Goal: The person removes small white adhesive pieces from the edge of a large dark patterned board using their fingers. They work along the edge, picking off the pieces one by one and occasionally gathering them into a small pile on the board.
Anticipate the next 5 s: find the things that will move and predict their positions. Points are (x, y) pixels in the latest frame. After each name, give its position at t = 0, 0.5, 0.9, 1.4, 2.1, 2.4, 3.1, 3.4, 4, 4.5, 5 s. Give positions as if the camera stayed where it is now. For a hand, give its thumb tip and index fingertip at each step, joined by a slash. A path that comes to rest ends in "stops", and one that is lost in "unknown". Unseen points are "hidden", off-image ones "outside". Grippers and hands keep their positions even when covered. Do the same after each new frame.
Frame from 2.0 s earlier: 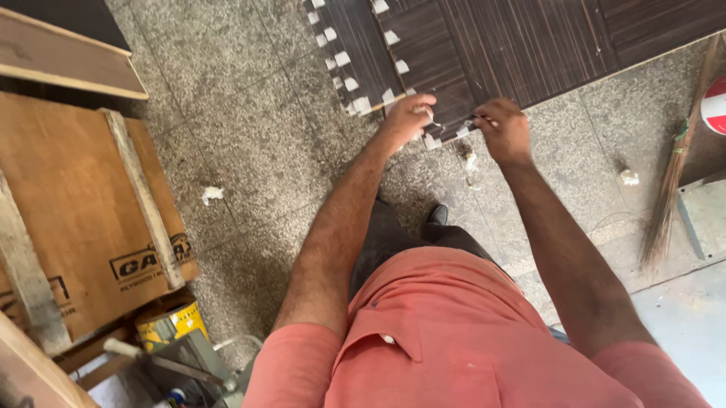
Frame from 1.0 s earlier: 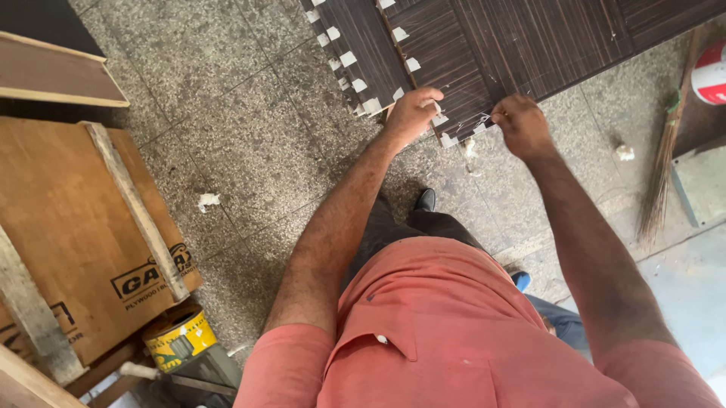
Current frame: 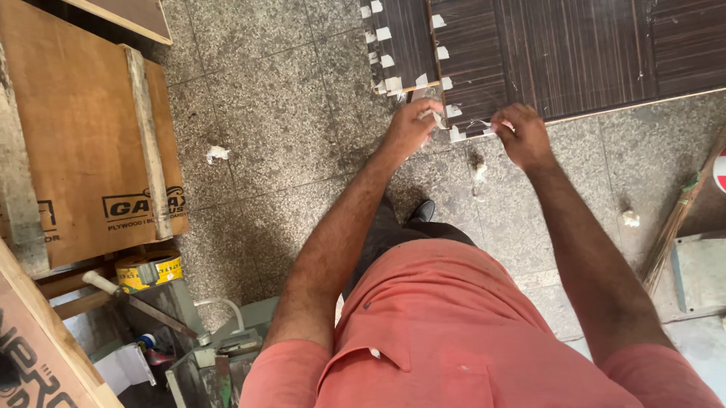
crumpled wad of white tape: (433, 118) (432, 121) (430, 122) (436, 123) (431, 131) (437, 128) (437, 123) (439, 124) (476, 115) (508, 93) (494, 101)
strip of white tape: (490, 127) (486, 135) (478, 134) (472, 140) (463, 147) (461, 157) (455, 152) (471, 151) (516, 166) (533, 140) (540, 140)
left hand: (434, 122)/(442, 112) (435, 121)/(442, 114) (436, 119)/(442, 114) (435, 122)/(441, 116) (433, 130)/(440, 124) (436, 126)/(444, 119) (437, 122)/(445, 113) (438, 124)/(446, 115) (476, 118)/(485, 110) (508, 87)/(519, 81) (492, 101)/(501, 94)
right hand: (494, 127)/(494, 126) (477, 137)/(484, 126) (469, 134)/(475, 124) (464, 132)/(468, 128) (448, 153)/(469, 132) (447, 160)/(467, 139) (445, 158)/(462, 140) (465, 148)/(472, 139) (509, 162)/(514, 155) (525, 129)/(528, 127) (506, 123)/(513, 119)

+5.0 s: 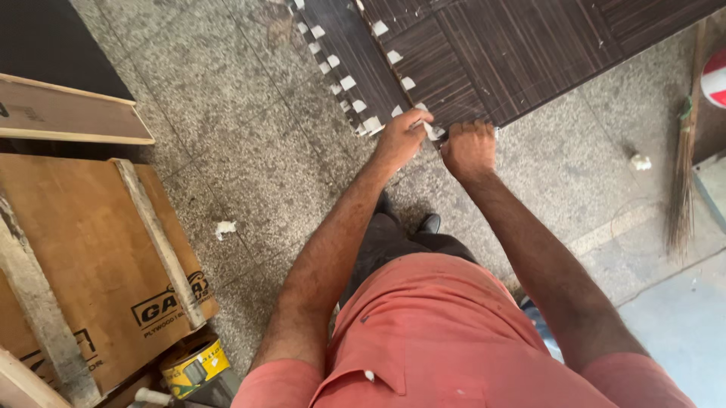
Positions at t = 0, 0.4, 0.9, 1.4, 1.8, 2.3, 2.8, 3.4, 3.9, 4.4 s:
crumpled wad of white tape: (427, 129) (440, 127) (473, 132) (486, 144) (475, 147) (448, 117) (478, 118) (456, 131) (448, 146) (445, 141)
strip of white tape: (481, 152) (487, 150) (526, 177) hidden hidden hidden hidden (517, 94) (525, 80) (482, 116)
left hand: (423, 130)/(432, 120) (442, 127)/(453, 115) (478, 134)/(493, 126) (490, 144)/(510, 119) (472, 144)/(486, 131) (461, 119)/(465, 96) (492, 124)/(488, 101) (458, 136)/(465, 133) (456, 139)/(461, 139) (453, 129)/(462, 120)
right hand: (451, 142)/(457, 136) (491, 149)/(495, 138) (534, 174)/(535, 173) (505, 175)/(509, 172) (495, 170)/(493, 154) (463, 119)/(463, 113) (486, 126)/(479, 110) (535, 77)/(533, 96) (533, 75)/(532, 89) (486, 129)/(486, 123)

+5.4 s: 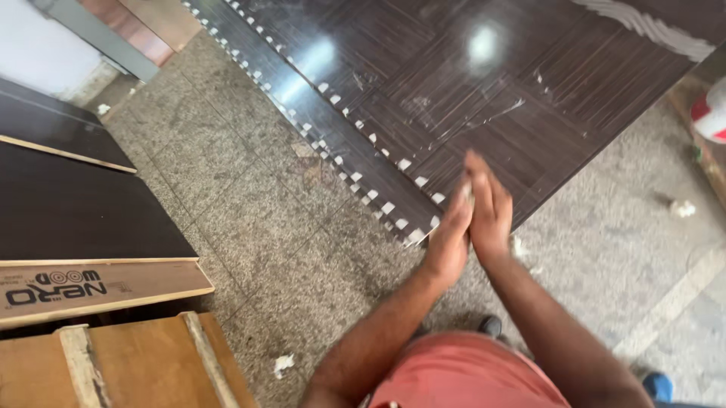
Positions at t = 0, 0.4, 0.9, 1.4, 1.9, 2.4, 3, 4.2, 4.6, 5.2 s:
crumpled wad of white tape: (467, 193) (615, 158) (600, 220) (462, 201) (546, 144) outside stops
large dark patterned board: (476, 79) (476, 79) (476, 79) (549, 55) (548, 75) (546, 90) (527, 51) (516, 82) outside outside
left hand: (463, 201)/(466, 171) (557, 186)/(561, 142) (548, 203)/(559, 198) (419, 208)/(421, 199) (513, 135)/(512, 137) (527, 191)/(528, 193) (450, 130)/(439, 130) (461, 150)/(452, 163) (502, 165)/(523, 146) (507, 182)/(533, 160)
right hand: (479, 177)/(470, 159) (547, 170)/(548, 160) (659, 242)/(660, 233) (710, 255)/(699, 271) (672, 333)/(663, 351) (617, 283)/(611, 294) (587, 277)/(585, 287) (647, 332)/(627, 331) (467, 318)/(445, 289) (484, 286)/(497, 274)

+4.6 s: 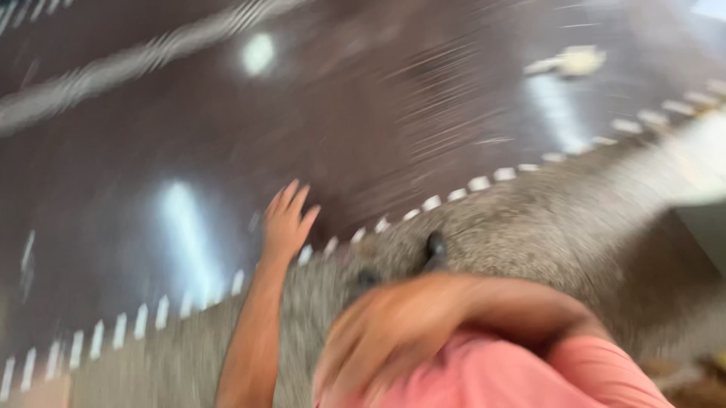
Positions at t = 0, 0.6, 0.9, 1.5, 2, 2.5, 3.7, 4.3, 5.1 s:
large dark patterned board: (295, 130) (469, 57) stops
cream-colored pencil: hidden hidden (382, 245) (329, 259) (267, 256) (96, 326) (232, 296) (355, 267) (428, 230)
left hand: (313, 218)/(303, 197) (335, 210)/(323, 184) (341, 219)/(334, 195) (337, 258)/(337, 253) (135, 323)/(126, 317) (106, 406)/(105, 390) (138, 357)/(148, 341) (244, 301)/(252, 287) (359, 212)/(364, 194)
right hand: (388, 385)/(358, 393) (374, 338)/(370, 316) (450, 240)/(442, 242) (344, 274)/(352, 262) (252, 262)/(248, 261) (88, 340)/(83, 338) (226, 301)/(222, 296) (347, 269)/(343, 263) (422, 228)/(420, 223)

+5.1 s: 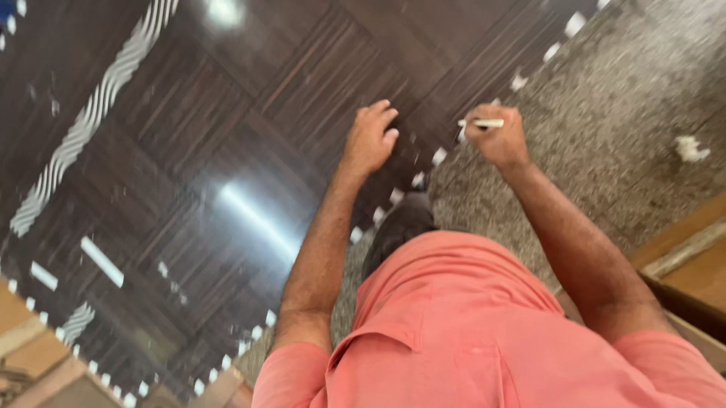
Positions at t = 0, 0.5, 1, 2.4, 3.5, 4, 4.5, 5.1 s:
cream-colored pencil: (482, 122) (498, 113) (449, 125) outside outside hidden hidden hidden
left hand: (396, 133)/(394, 110) (406, 140)/(398, 97) (380, 155)/(370, 106) (440, 103)/(428, 61) (418, 110)/(405, 68) (387, 80)/(379, 69) (386, 99)/(376, 87) (523, 23)/outside
right hand: (473, 124)/(470, 119) (481, 120)/(477, 117) (439, 131)/(435, 128) outside outside (542, 137)/(513, 143) (521, 206)/(490, 201) outside

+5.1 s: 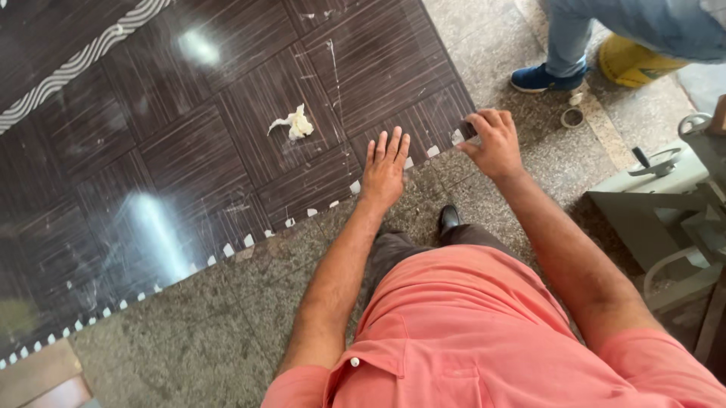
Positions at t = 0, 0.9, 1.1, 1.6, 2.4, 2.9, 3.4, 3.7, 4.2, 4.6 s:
right hand: (459, 149)/(469, 120) (460, 152)/(467, 132) (462, 153)/(469, 129) (464, 154)/(470, 132) (464, 152)/(470, 124) (464, 156)/(469, 133) (466, 150)/(469, 136) (469, 135)/(474, 138) (477, 138)/(478, 131) (470, 133)/(476, 135)

